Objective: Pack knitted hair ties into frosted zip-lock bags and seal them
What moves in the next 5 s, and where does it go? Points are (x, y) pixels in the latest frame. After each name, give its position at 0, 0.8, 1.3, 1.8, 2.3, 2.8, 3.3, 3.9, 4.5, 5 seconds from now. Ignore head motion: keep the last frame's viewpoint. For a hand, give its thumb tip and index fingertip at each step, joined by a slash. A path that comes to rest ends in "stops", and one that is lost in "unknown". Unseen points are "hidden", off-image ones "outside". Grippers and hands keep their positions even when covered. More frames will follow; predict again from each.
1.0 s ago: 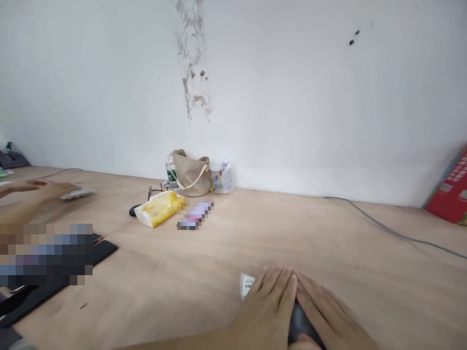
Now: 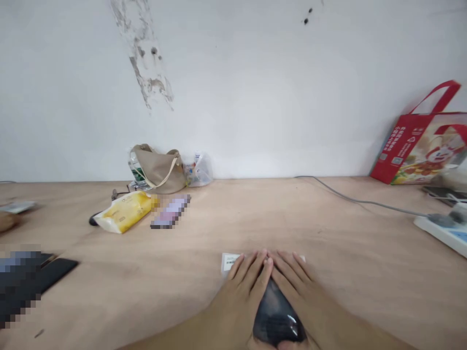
frosted zip-lock bag: (270, 299) (276, 297) (275, 285) (256, 274) (269, 260) (274, 263) (279, 256) (274, 257) (273, 263) (276, 266)
left hand: outside/(271, 264) outside/(276, 260) (275, 341)/(266, 255) (321, 307)/(314, 319) (260, 279)/(262, 292) (239, 284)/(238, 283) (263, 259)/(261, 272) (271, 242)/(280, 231) (229, 263)/(233, 255) (249, 268)/(240, 287)
right hand: (275, 334)/(263, 270) (286, 332)/(276, 262) (302, 278)/(291, 261) (302, 274)/(294, 263) (304, 257)/(302, 255) (303, 254)/(300, 254) (291, 326)/(277, 296) (278, 317)/(263, 302) (317, 260)/(309, 254) (304, 253)/(316, 275)

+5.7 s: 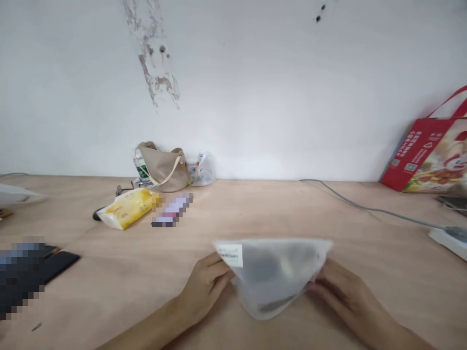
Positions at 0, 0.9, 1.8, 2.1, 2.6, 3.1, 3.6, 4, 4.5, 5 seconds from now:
frosted zip-lock bag: (273, 272) (270, 249) (260, 220) (261, 227) (261, 225) (259, 220) (260, 227) stops
left hand: (232, 265)/(245, 278) (228, 255)/(229, 266) (232, 211)/(234, 225) (244, 217)/(244, 216) (255, 216)/(255, 215) (247, 222)/(240, 216) (245, 220)/(241, 229) (248, 224)/(243, 232) (252, 227)/(254, 229) (246, 233)/(241, 235)
right hand: (312, 281)/(300, 281) (310, 268)/(307, 279) (289, 219)/(289, 231) (280, 220)/(281, 234) (265, 222)/(264, 218) (273, 221)/(279, 215) (278, 219)/(277, 222) (279, 219)/(287, 227) (272, 219)/(272, 217) (288, 236)/(288, 230)

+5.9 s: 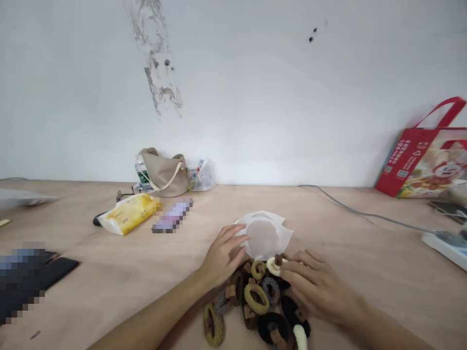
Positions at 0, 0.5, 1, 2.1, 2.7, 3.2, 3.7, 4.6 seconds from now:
frosted zip-lock bag: (263, 234) (264, 233) (266, 235) (264, 234) (266, 233) (267, 235) (266, 246) (270, 248)
cream knitted hair tie: (274, 264) (255, 244) stops
cream knitted hair tie: (300, 336) (300, 336) (306, 338) (276, 245) stops
cream knitted hair tie: (280, 269) (279, 265) (282, 268) (279, 244) (260, 255) stops
cream knitted hair tie: hidden hidden hidden (268, 264) (269, 265) (269, 267) (280, 262) (280, 258)
khaki knitted hair tie: (281, 262) (281, 262) (281, 262) hidden hidden hidden hidden (297, 282)
left hand: (242, 246)/(252, 240) (243, 246)/(253, 237) (242, 245)/(252, 240) (244, 244)/(254, 237) (246, 240)/(257, 229) (244, 242)/(255, 227) (243, 257)/(262, 239) (244, 254)/(259, 246)
right hand: (294, 279)/(281, 282) (299, 284)/(287, 290) (312, 311)/(316, 333) (290, 255)/(283, 259) (274, 273)/(268, 277) (282, 275)/(279, 280) (289, 258)/(283, 264) (310, 288)/(309, 297)

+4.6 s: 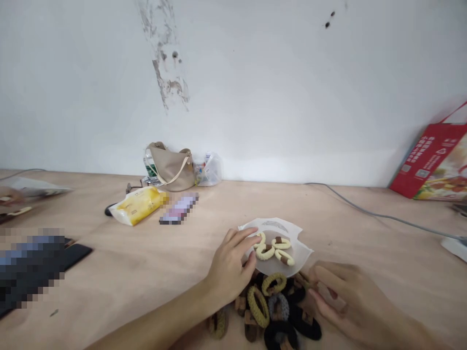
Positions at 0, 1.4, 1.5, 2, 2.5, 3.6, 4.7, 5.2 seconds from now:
khaki knitted hair tie: (258, 306) hidden hidden (260, 302) (284, 297) (273, 249) hidden hidden
khaki knitted hair tie: (303, 280) (282, 292) (286, 291) (269, 248) (269, 248) hidden hidden hidden
gray knitted hair tie: (228, 294) (228, 294) (228, 294) (228, 294) (228, 294) (228, 294) (232, 316) (258, 287)
left hand: (249, 250)/(264, 242) (270, 285)/(276, 294) (268, 276)/(276, 283) (259, 308)/(273, 311) (272, 293)/(275, 306) (213, 329)/(216, 331) (229, 325)/(231, 322) (257, 290)/(261, 292)
right hand: (316, 287)/(315, 295) (295, 315)/(292, 326) (303, 304)/(295, 316) (300, 303)/(284, 312) (299, 307)/(292, 320) (303, 291)/(284, 291) (295, 296)/(282, 307) (302, 330)/(290, 339)

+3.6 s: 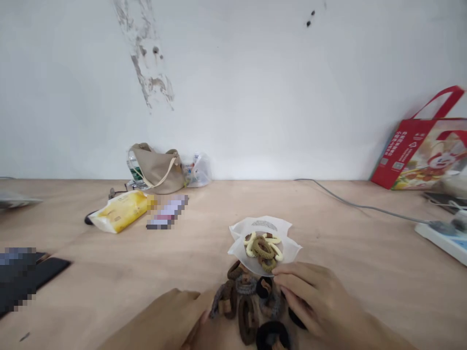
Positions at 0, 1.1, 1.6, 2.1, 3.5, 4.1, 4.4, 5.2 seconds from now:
gray knitted hair tie: (222, 301) (225, 319) (249, 287) hidden (281, 248) stops
gray knitted hair tie: (272, 304) hidden hidden hidden (264, 278) (263, 272) (260, 276) (268, 241)
left hand: (204, 334)/(208, 336) (221, 328)/(223, 325) (248, 289)/(252, 291) (255, 265)/(261, 277) (247, 285)/(259, 287) (248, 276)/(254, 280) (253, 288)/(257, 275) (255, 280)/(266, 246)
right hand: (292, 286)/(274, 288) (286, 292)/(274, 304) (293, 324)/(282, 334) (289, 290)/(282, 298) (286, 292)/(272, 287) (282, 281)/(274, 293) (280, 286)/(275, 298) (282, 283)/(278, 300)

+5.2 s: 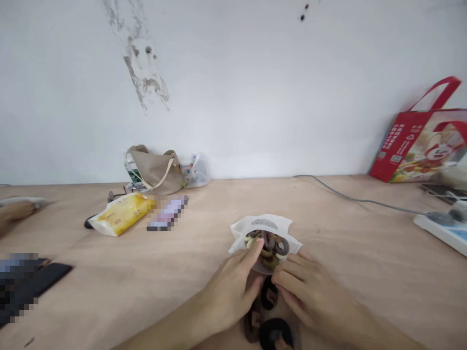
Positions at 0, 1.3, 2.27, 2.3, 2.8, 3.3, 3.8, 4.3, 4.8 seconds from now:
brown knitted hair tie: (252, 324) (252, 324) (252, 324) (252, 324) (252, 324) (252, 324) (252, 324) (263, 303) (260, 249)
brown knitted hair tie: hidden hidden (233, 280) (235, 288) (264, 249) (253, 257) hidden hidden hidden
brown knitted hair tie: hidden hidden hidden hidden hidden (227, 275) (255, 250) (255, 252) hidden
left hand: (256, 277)/(266, 243) (247, 315)/(246, 306) (224, 292)/(226, 299) (225, 301)/(226, 307) (248, 266)/(257, 253) (210, 288)/(221, 288) (243, 260)/(253, 254) (252, 307)/(248, 314) (250, 241)/(250, 236)
right hand: (283, 280)/(280, 296) (272, 338)/(262, 327) (281, 317)/(271, 324) (281, 317)/(273, 325) (278, 318)/(270, 324) (279, 318)/(268, 324) (280, 315)/(268, 321) (287, 290)/(271, 291) (286, 291)/(268, 293)

